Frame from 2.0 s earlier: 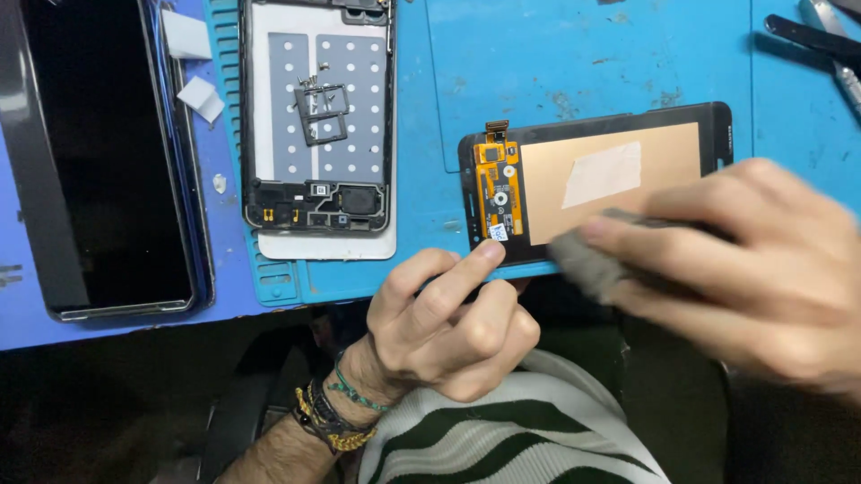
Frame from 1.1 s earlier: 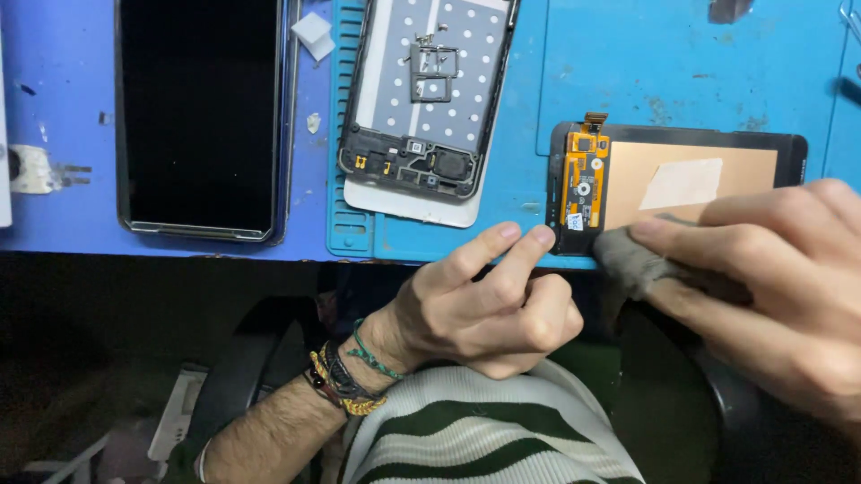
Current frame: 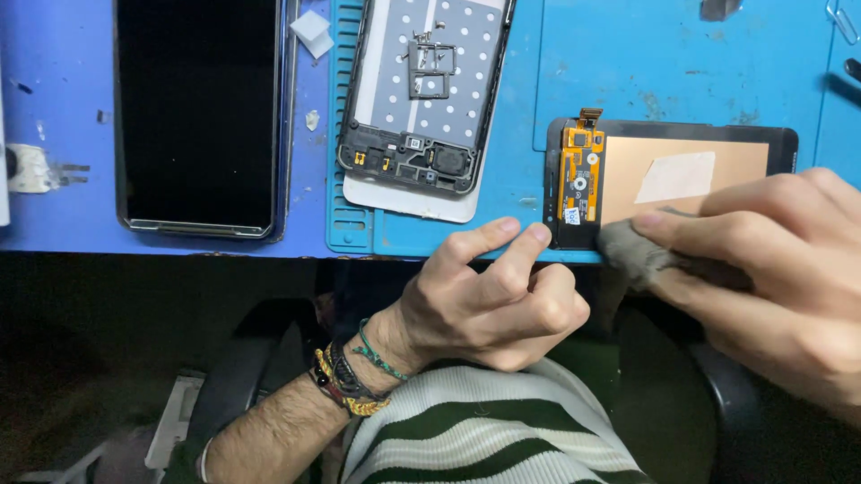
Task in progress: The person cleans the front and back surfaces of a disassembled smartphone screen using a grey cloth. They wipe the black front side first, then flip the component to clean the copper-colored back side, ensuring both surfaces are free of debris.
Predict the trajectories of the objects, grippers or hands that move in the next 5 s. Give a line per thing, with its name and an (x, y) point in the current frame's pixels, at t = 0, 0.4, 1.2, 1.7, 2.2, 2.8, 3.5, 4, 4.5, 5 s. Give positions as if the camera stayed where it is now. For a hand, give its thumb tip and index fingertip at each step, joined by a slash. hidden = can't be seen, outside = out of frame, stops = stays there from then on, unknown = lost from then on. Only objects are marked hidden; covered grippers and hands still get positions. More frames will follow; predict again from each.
grey cloth: (635, 251) (615, 257) (771, 268) (703, 275) outside (799, 269) (790, 259) (740, 272) (758, 266) (791, 261)
phone screen with copper-colored back: (670, 188) (671, 190) (670, 193) (660, 193) (654, 199) (677, 196) (655, 182) (666, 187) stops
left hand: (568, 279)/(570, 289) (557, 267)/(568, 288) (561, 267)/(566, 290) (558, 269)/(568, 291) (554, 273)/(568, 300) (681, 300)/(701, 322) (680, 289)/(700, 296) (681, 286)/(690, 299) stops
right hand: (665, 298)/(644, 274) (664, 300)/(646, 272) (780, 303)/(761, 281) (746, 318)/(739, 292) (810, 314)/(783, 275) (810, 298)/(810, 260) (786, 289)/(784, 277) (771, 310)/(767, 281) (774, 289)/(777, 263) (789, 292)/(791, 281)

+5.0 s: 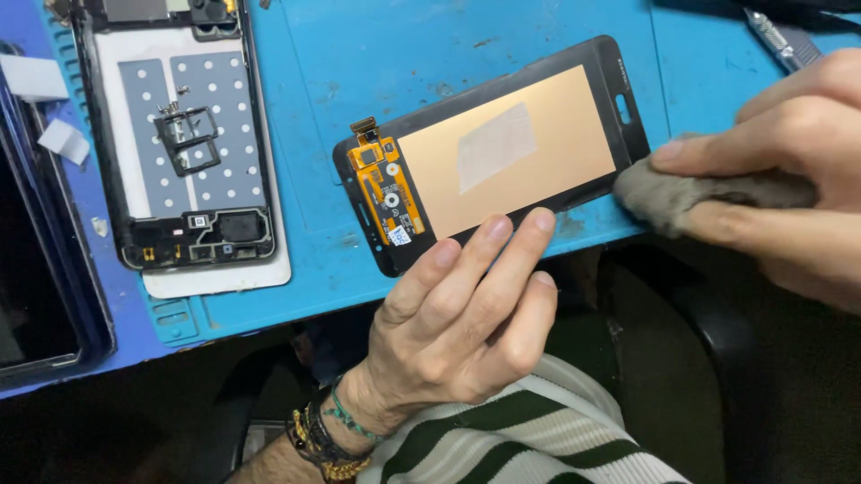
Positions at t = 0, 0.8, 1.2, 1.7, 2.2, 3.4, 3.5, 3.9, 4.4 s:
grey cloth: (665, 196) (668, 195) (753, 163) (676, 196) (563, 232) (682, 210) (660, 204) (649, 198) (634, 149)
phone screen with copper-colored back: (491, 155) (494, 156) (495, 148) (509, 159) (505, 156) (492, 168) (488, 171) (498, 174) (499, 176)
left hand: (538, 261)/(540, 280) (538, 271)/(538, 291) (520, 271)/(535, 294) (503, 274)/(513, 288) (496, 276)/(505, 292) (551, 266)/(579, 257) (584, 264)/(607, 248) (588, 262)/(598, 257) (585, 264)/(587, 260)
right hand: (675, 230)/(667, 219) (667, 225)/(657, 184) (751, 131)/(712, 155) (693, 226)/(668, 220) (626, 258)/(594, 233) (719, 258)/(707, 235) (702, 248)/(683, 230) (683, 241)/(655, 209) (674, 214)/(645, 173)

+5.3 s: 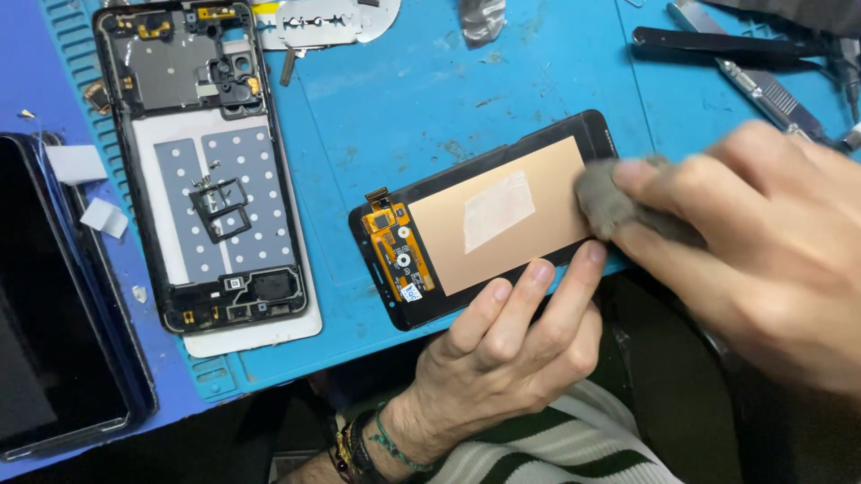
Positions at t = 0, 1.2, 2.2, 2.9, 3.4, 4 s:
grey cloth: (609, 199) (617, 209) (572, 193) (573, 242) (581, 152) (603, 160)
right hand: (642, 248)/(616, 212) (651, 227)/(605, 191) (626, 249)/(583, 206) (611, 256)/(562, 215) (630, 198)/(577, 166) (653, 215)/(604, 179)

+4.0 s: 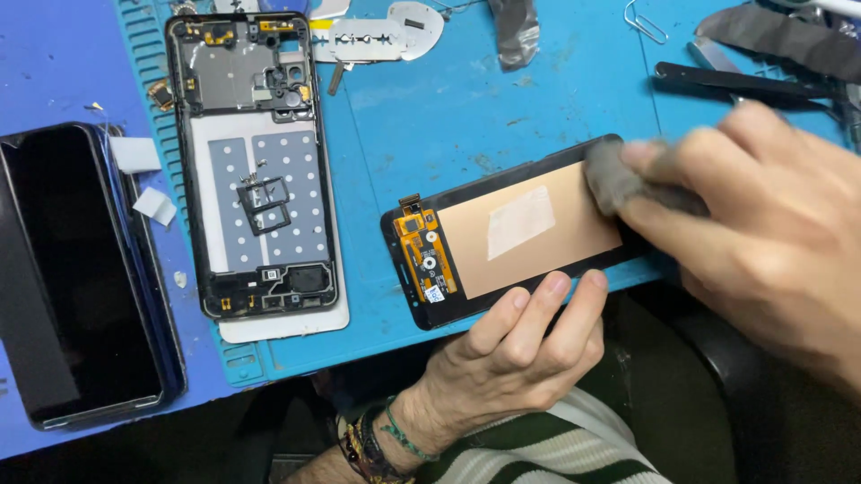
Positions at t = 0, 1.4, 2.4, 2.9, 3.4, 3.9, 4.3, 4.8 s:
grey cloth: (616, 176) (620, 144) (648, 171) (654, 183) (654, 216) (644, 211) (631, 174) (661, 257)
left hand: (582, 309)/(592, 290) (582, 308)/(590, 299) (588, 311)/(594, 298) (591, 312)/(594, 302) (592, 313)/(594, 305) (591, 316)/(596, 305) (586, 314)/(595, 307) (581, 312)/(592, 312)
right hand: (662, 229)/(617, 193) (657, 175)/(624, 156) (684, 208)/(656, 195) (685, 224)/(658, 210) (680, 244)/(650, 233) (683, 250)/(646, 216) (668, 236)/(637, 196) (693, 295)/(658, 256)

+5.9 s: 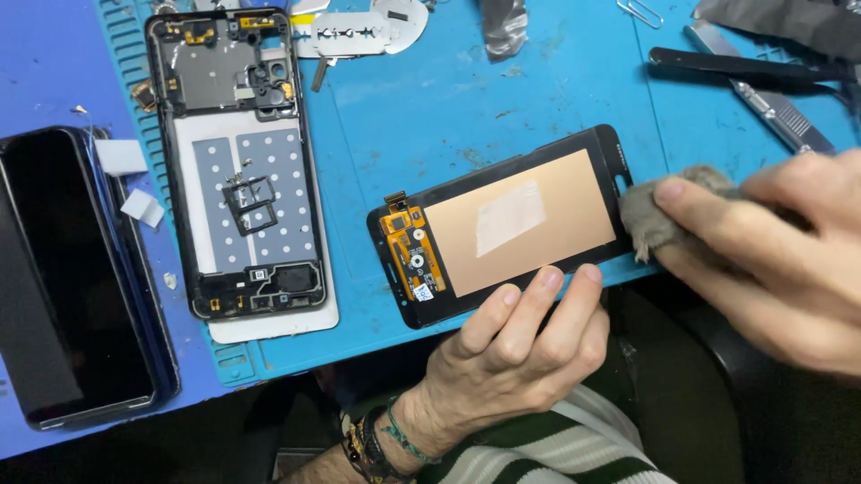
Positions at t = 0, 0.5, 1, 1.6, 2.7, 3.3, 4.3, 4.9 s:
grey cloth: (657, 216) (658, 220) (648, 216) (655, 240) (656, 236) (644, 201) (673, 268) (656, 247)
right hand: (687, 241)/(658, 234) (693, 251)/(661, 235) (679, 241)/(657, 229) (688, 277)/(661, 246) (701, 283)/(670, 262) (683, 247)/(654, 216) (715, 312)/(691, 287) (698, 293)/(672, 275)

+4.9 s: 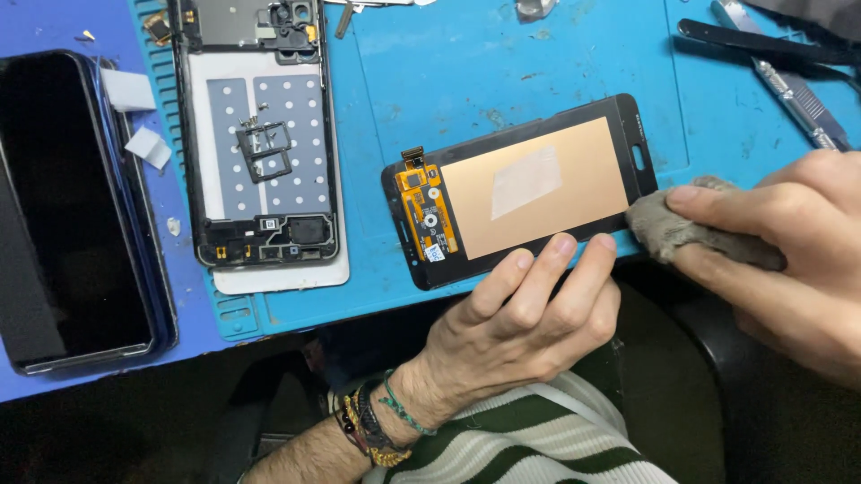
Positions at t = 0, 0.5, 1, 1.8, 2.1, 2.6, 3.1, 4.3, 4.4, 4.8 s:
grey cloth: (667, 226) (724, 190) (763, 178) (690, 140) (629, 165) (640, 157) (571, 171) (595, 156) (610, 153) (583, 156)
phone screen with copper-colored back: (521, 191) (524, 187) (526, 188) (521, 220) (523, 225) (526, 221) (528, 221) (525, 211) stops
left hand: (597, 276)/(607, 265) (592, 276)/(610, 277) (585, 275)/(603, 280) (564, 274)/(568, 278) (562, 269)/(566, 271) (561, 271)/(565, 271) (559, 275)/(568, 271) stops
right hand: (705, 273)/(682, 254) (730, 239)/(732, 182) (779, 226)/(773, 151) (701, 208)/(685, 166) (653, 205)/(638, 154) (657, 204)/(638, 178) (642, 217)/(582, 188) (633, 193)/(614, 163) (643, 189)/(626, 139) (635, 197)/(599, 181)

